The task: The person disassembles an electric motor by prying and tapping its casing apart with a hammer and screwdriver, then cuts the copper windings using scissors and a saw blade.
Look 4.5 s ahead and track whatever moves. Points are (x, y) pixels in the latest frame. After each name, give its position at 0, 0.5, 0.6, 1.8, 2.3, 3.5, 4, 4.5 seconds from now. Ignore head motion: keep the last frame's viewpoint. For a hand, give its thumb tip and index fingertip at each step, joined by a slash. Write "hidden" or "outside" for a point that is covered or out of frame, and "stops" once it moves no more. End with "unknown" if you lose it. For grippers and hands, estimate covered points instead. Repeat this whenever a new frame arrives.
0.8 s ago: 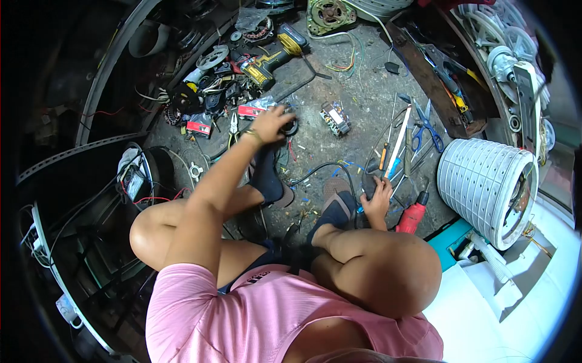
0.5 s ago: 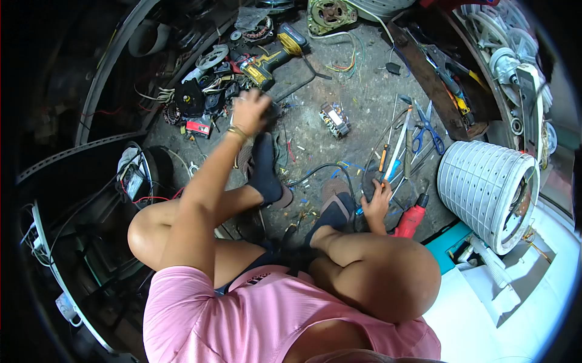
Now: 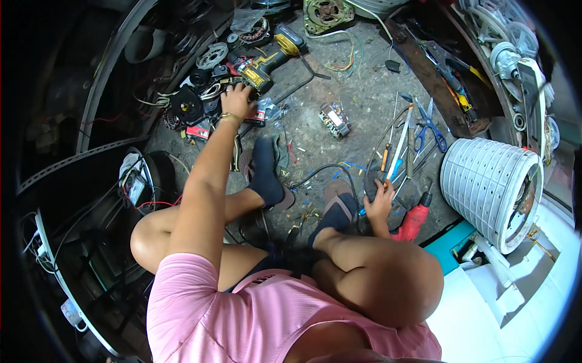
small motor stator with copper windings: (334, 121) (334, 121) (334, 121) (306, 120) (309, 115) (314, 126) stops
hacksaw with dark handle: (387, 150) (387, 150) (387, 150) (396, 153) (509, 161) (353, 181) (335, 168) (331, 165)
left hand: (251, 103)/(247, 89) (230, 77)/(219, 59) (252, 84)/(239, 62) (304, 107)/(298, 106) (303, 104)/(305, 105) (325, 148)/(304, 111) (319, 147)/(301, 113) (314, 149)/(303, 111)
right hand: (367, 198)/(378, 180) (367, 197)/(377, 179) (367, 197)/(378, 180) (381, 195)/(389, 183) (509, 213)/(520, 188) (352, 202)/(358, 195) (347, 209)/(353, 199) (345, 204)/(349, 195)

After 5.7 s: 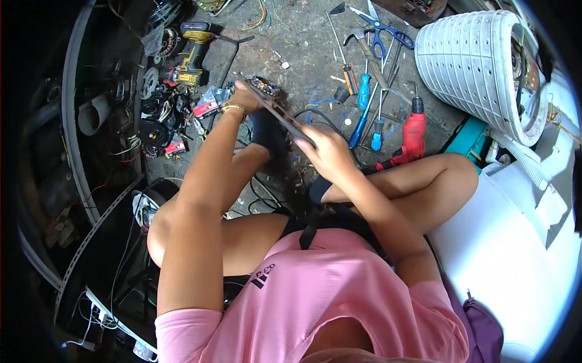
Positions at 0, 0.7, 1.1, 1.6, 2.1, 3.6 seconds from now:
hacksaw with dark handle: (275, 111) (262, 96) (247, 84) (272, 104) (264, 94) (275, 103)
left hand: (271, 106)/(250, 87) (270, 108)/(246, 87) (234, 81)/(249, 79) (234, 84)/(243, 83) (235, 82)/(242, 85) (242, 87)/(248, 87)
right hand: (295, 142)/(300, 129) (281, 123)/(285, 112) (264, 106)/(269, 97) (294, 131)/(301, 121) (285, 120)/(290, 110) (298, 129)/(301, 119)

